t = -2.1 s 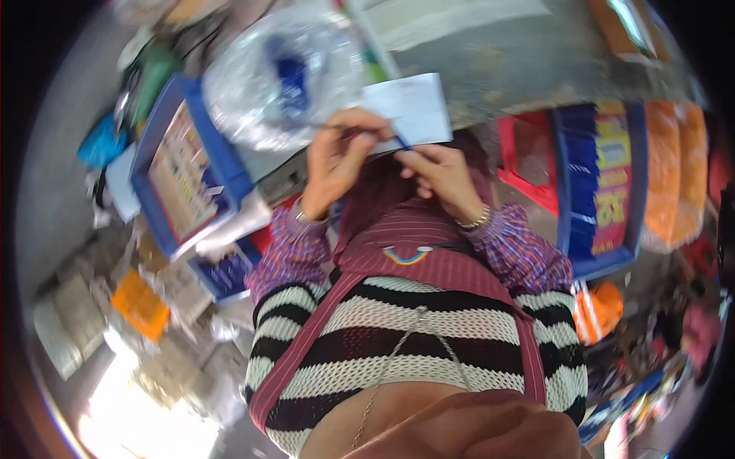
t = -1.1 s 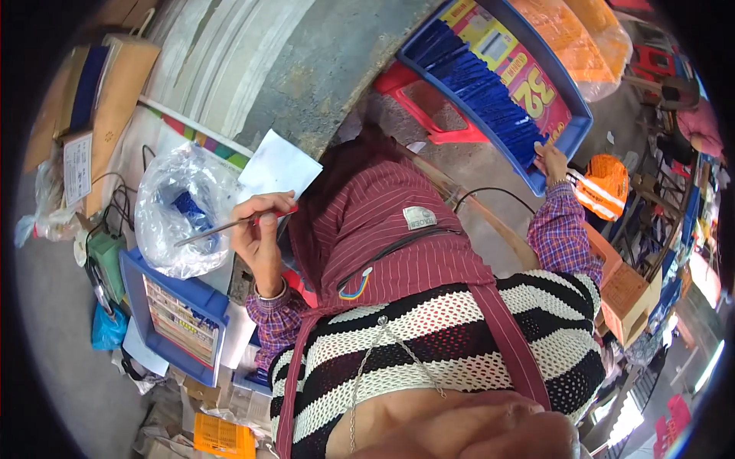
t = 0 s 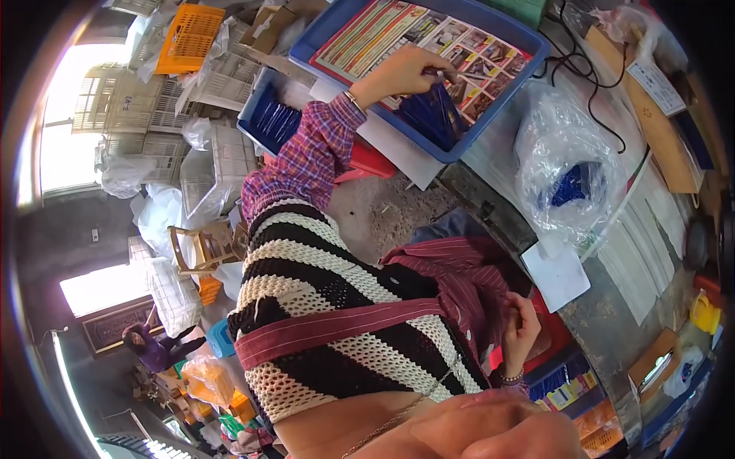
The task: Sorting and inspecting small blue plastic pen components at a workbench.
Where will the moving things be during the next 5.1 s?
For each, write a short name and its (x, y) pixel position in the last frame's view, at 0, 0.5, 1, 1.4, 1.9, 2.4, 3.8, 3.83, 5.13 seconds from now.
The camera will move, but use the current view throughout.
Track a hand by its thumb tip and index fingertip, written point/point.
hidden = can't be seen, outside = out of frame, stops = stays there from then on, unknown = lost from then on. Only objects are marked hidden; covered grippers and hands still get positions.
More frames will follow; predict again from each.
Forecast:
metal hand file with red handle: (442, 73) (455, 96) (414, 40) (520, 300) (580, 189) (574, 183) (577, 224) (566, 236) (545, 282)
slim blue plastic component: hidden hidden (441, 78) (550, 279) (558, 291) (524, 287) (527, 276) (527, 277) (522, 282)
left hand: (440, 82)/(454, 77) (434, 106)/(446, 97) (423, 64)/(428, 55) (526, 259)/(548, 269) (562, 187)/(571, 182) (557, 180)/(564, 178) (561, 255)/(565, 251) (556, 265)/(559, 260) (532, 275)/(540, 275)
right hand: (516, 309)/(513, 297) (504, 305)/(500, 295) (498, 303)/(499, 292) (540, 291)/(530, 259) (551, 300)/(543, 290) (523, 298)/(517, 285) (518, 291)/(516, 278) stops

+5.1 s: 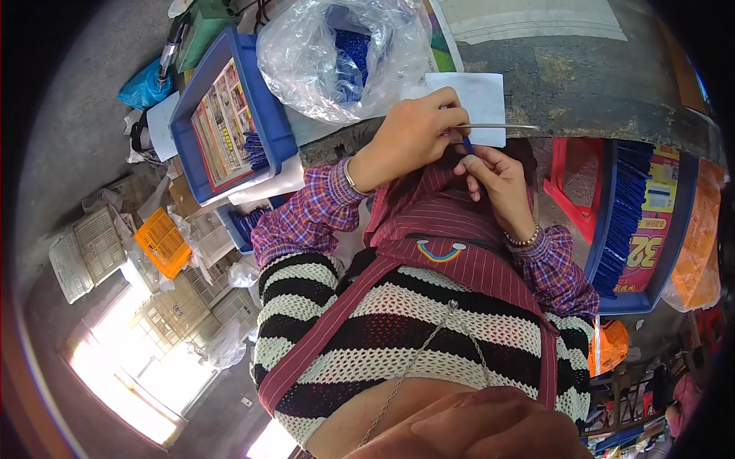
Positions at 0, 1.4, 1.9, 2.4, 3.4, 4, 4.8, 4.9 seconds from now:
metal hand file with red handle: (477, 126) (463, 131) (432, 81) (476, 110) (388, 102) (334, 238) (434, 122) (436, 122)
left hand: (457, 136)/(461, 128) (453, 136)/(455, 130) (454, 127)/(458, 120) (452, 128)/(460, 119) (438, 126)/(451, 122) (435, 174)/(443, 177) (401, 142)/(410, 122) (402, 144)/(410, 124)

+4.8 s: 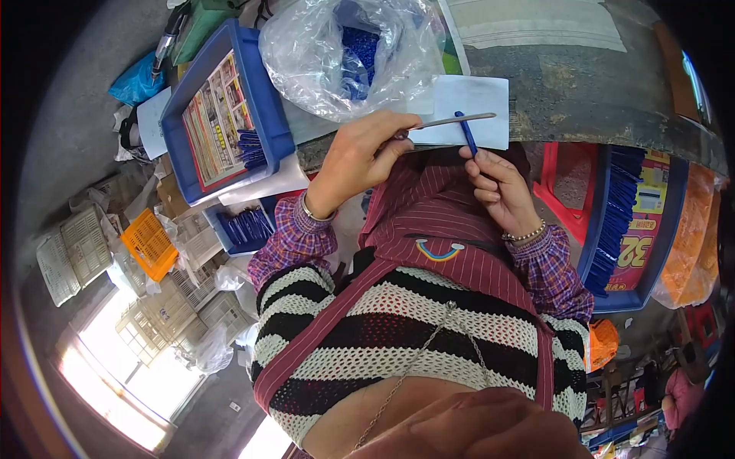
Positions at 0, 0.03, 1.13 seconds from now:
metal hand file with red handle: (439, 123) (441, 123) (425, 142)
left hand: (404, 142)/(415, 122) (406, 143)/(415, 124) (458, 148)/(468, 146)
right hand: (482, 157)/(463, 153) (481, 157)/(463, 153) (467, 160)/(457, 158)

